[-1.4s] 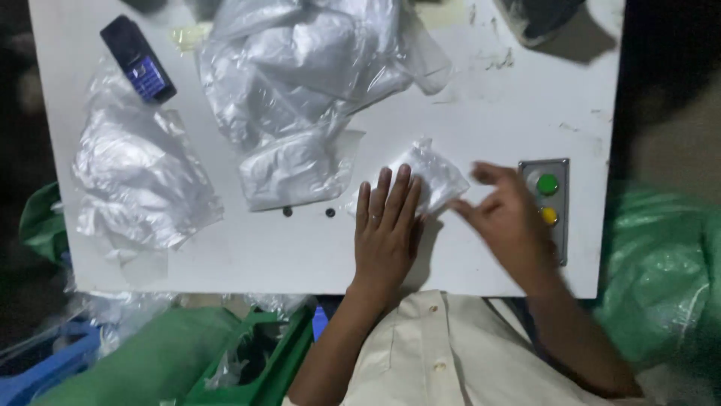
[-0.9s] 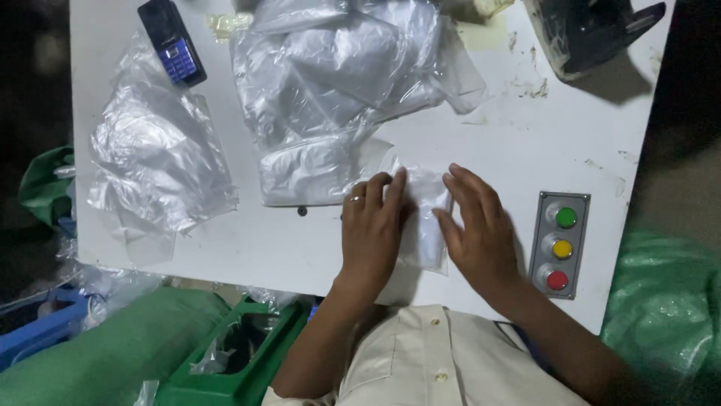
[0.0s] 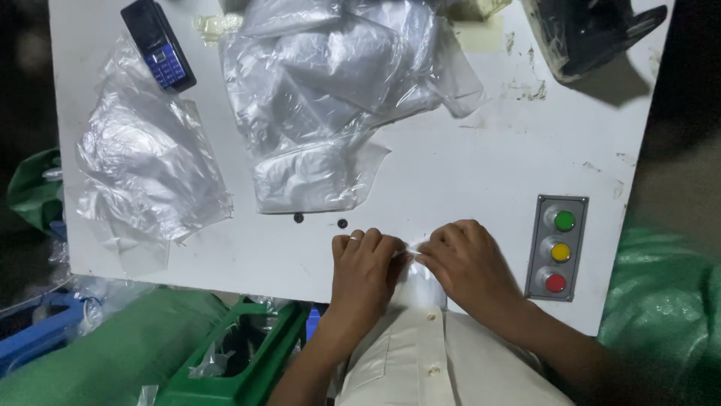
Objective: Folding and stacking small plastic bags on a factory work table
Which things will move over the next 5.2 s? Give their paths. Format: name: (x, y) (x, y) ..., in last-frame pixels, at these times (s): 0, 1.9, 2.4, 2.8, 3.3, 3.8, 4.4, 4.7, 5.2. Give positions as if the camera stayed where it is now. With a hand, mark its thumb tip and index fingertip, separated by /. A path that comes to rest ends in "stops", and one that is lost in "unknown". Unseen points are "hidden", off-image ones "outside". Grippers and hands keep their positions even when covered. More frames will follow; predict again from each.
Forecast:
folded packet of plastic bags: (421, 280) outside hidden hidden hidden hidden hidden hidden hidden
stack of small plastic bags: hidden hidden hidden hidden outside outside (597, 176) (470, 305) (460, 276)
stack of small plastic bags: hidden hidden hidden hidden outside outside (399, 190) (396, 181) (396, 181)
left hand: (407, 259)/(398, 251) (478, 244)/(476, 233) (471, 243)/(470, 237) (365, 189)/(364, 186) outside outside (377, 175)/(325, 136) (435, 306)/(396, 256) (421, 285)/(420, 273)
right hand: (420, 257)/(423, 247) outside unknown

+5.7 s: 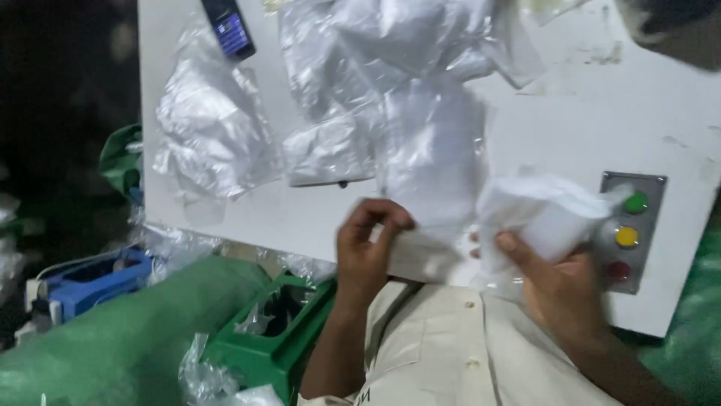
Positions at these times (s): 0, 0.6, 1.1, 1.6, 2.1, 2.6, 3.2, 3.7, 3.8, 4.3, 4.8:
stack of small plastic bags: (541, 217) (549, 205) (500, 213) (458, 218) (439, 192) (534, 185) (556, 209) (542, 210) (542, 219) (537, 247) (526, 229)
single clear plastic bag: hidden (237, 144) (429, 205) (446, 214) (439, 192) hidden hidden hidden hidden hidden hidden
single clear plastic bag: hidden hidden hidden hidden hidden hidden hidden hidden hidden (714, 93) (615, 80)
left hand: (397, 218)/(395, 221) (246, 166)/(255, 172) (410, 184)/(427, 199) (491, 233)/(490, 234) (502, 220)/(492, 216) (529, 216)/(534, 180) (545, 196)/(560, 169) (540, 202)/(537, 190) (548, 215)/(540, 208) (537, 238)/(530, 222) (520, 224)/(527, 213)
right hand: (501, 240)/(509, 213) (516, 225)/(532, 198) (481, 226)/(494, 213) (481, 240)/(480, 232) (494, 248)/(483, 240) (572, 210)/(596, 185) (560, 246)/(575, 233) (544, 250)/(560, 223) (579, 224)/(606, 191) outside (527, 256)/(561, 214)

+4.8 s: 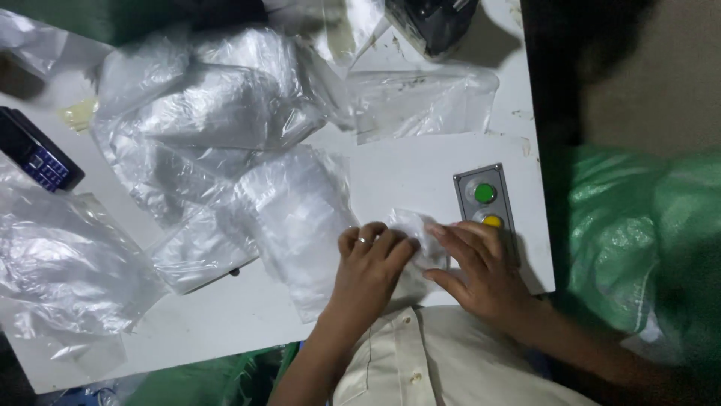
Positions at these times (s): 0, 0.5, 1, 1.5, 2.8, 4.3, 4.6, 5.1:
stack of small plastic bags: (417, 250) (415, 281) (400, 240) (404, 223) outside hidden hidden hidden
stack of small plastic bags: (295, 223) (295, 223) (295, 223) (295, 223) (295, 223) (376, 281) (399, 361) (387, 343)
single clear plastic bag: (426, 104) (426, 104) (426, 104) (426, 104) (426, 104) (424, 162) hidden hidden
left hand: (407, 251)/(408, 241) (398, 261)/(393, 254) (391, 270)/(387, 273) (417, 252)/(417, 256) (256, 276)/(252, 273) (373, 323)/(342, 289) (361, 385)/(352, 365) (371, 326)/(336, 361)
right hand: (427, 274)/(434, 233) (416, 267)/(424, 261) (485, 69)/(505, 56) (483, 39)/(506, 44) (529, 223)/(534, 207) (436, 192)/(437, 183) (456, 306)/(406, 275) (401, 321)/(375, 318)

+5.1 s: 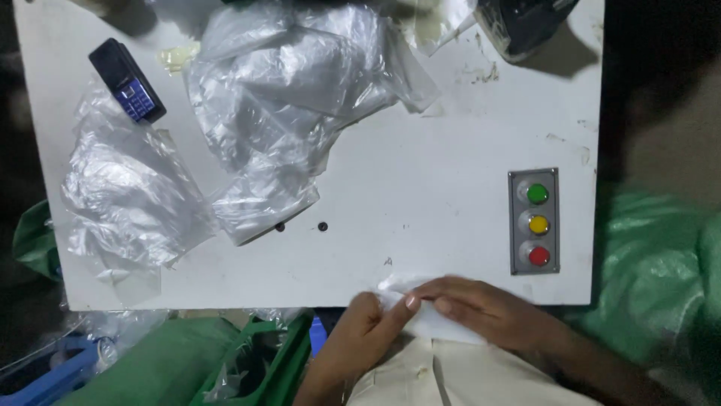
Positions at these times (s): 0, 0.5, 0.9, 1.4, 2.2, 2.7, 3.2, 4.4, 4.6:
stack of small plastic bags: (434, 314) (413, 273) (392, 265) (416, 246) (431, 232) (431, 232) (431, 236) (428, 235) (409, 255)
single clear plastic bag: hidden hidden hidden (137, 204) (275, 209) (319, 242) (338, 231) (375, 238) (393, 246)
left hand: (412, 301)/(374, 328) (398, 272)/(370, 247) (346, 261)/(344, 235) (130, 218)/(154, 236) (251, 225)/(262, 222) (292, 239)/(284, 230) (291, 241)/(297, 246) (335, 221)/(355, 232) (369, 219)/(375, 226)
right hand: (447, 297)/(418, 293) (424, 285)/(418, 274) (391, 272)/(389, 247) (408, 246)/(404, 243) (423, 239)/(424, 217) (421, 241)/(427, 220) (422, 244)/(428, 221) (413, 236)/(412, 221) (418, 264)/(409, 234)

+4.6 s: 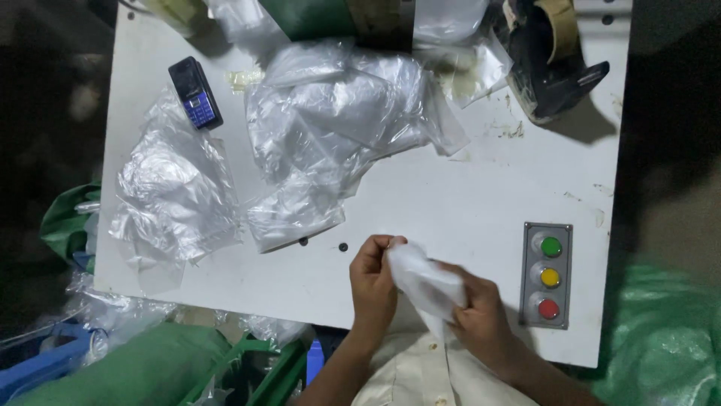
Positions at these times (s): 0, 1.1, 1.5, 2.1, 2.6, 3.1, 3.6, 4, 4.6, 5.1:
stack of small plastic bags: (428, 284) (443, 244) (434, 269) (443, 292) (433, 251) (439, 292) (420, 267) (430, 295) (492, 191) (492, 191)
stack of small plastic bags: hidden hidden hidden hidden hidden hidden hidden hidden (448, 1) outside
left hand: (396, 243)/(400, 252) (444, 263)/(439, 237) (429, 253)/(430, 226) (434, 283)/(429, 268) (430, 245)/(417, 228) (437, 275)/(434, 262) (415, 256)/(409, 251) (414, 268)/(411, 264) (210, 18)/(220, 38) outside/(249, 10)
right hand: (435, 295)/(431, 264) (465, 247)/(470, 227) (445, 261)/(442, 229) (446, 296)/(452, 256) (446, 284)/(472, 246) (444, 290)/(455, 239) (429, 300)/(427, 272) (440, 279)/(441, 268) (482, 14)/(474, 12) outside

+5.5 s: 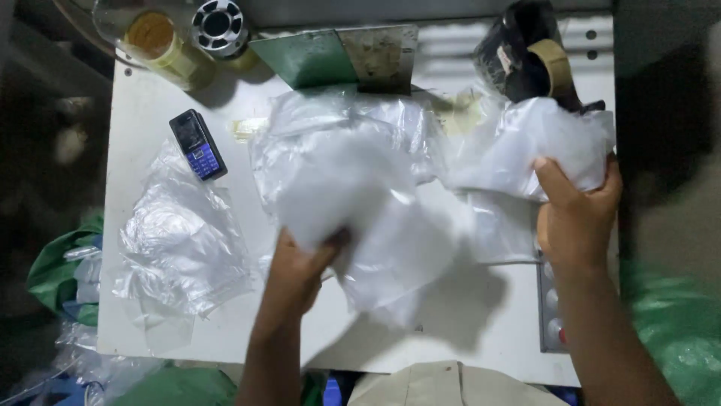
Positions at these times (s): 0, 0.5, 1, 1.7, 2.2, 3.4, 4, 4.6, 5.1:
stack of small plastic bags: (541, 152) (466, 352) (462, 361) (480, 334) (478, 356) (391, 359) (387, 353) (377, 355) (384, 373)
stack of small plastic bags: (360, 220) (407, 258) stops
single clear plastic bag: hidden hidden hidden hidden (239, 286) (391, 361) hidden hidden hidden
left hand: (338, 227)/(325, 195) (441, 366)/(419, 330) (420, 379)/(408, 359) (216, 278)/(207, 284) (270, 315)/(266, 312) (431, 385)/(423, 377) (387, 366)/(382, 348) (372, 369)/(369, 360) (368, 361)/(362, 355)
right hand: (540, 158)/(584, 136) outside/(489, 392) (473, 383)/(468, 356) (465, 357)/(472, 314) (465, 372)/(468, 335) (432, 398)/(430, 397) (413, 351)/(399, 328) (394, 371)/(385, 328) (389, 356)/(384, 345)

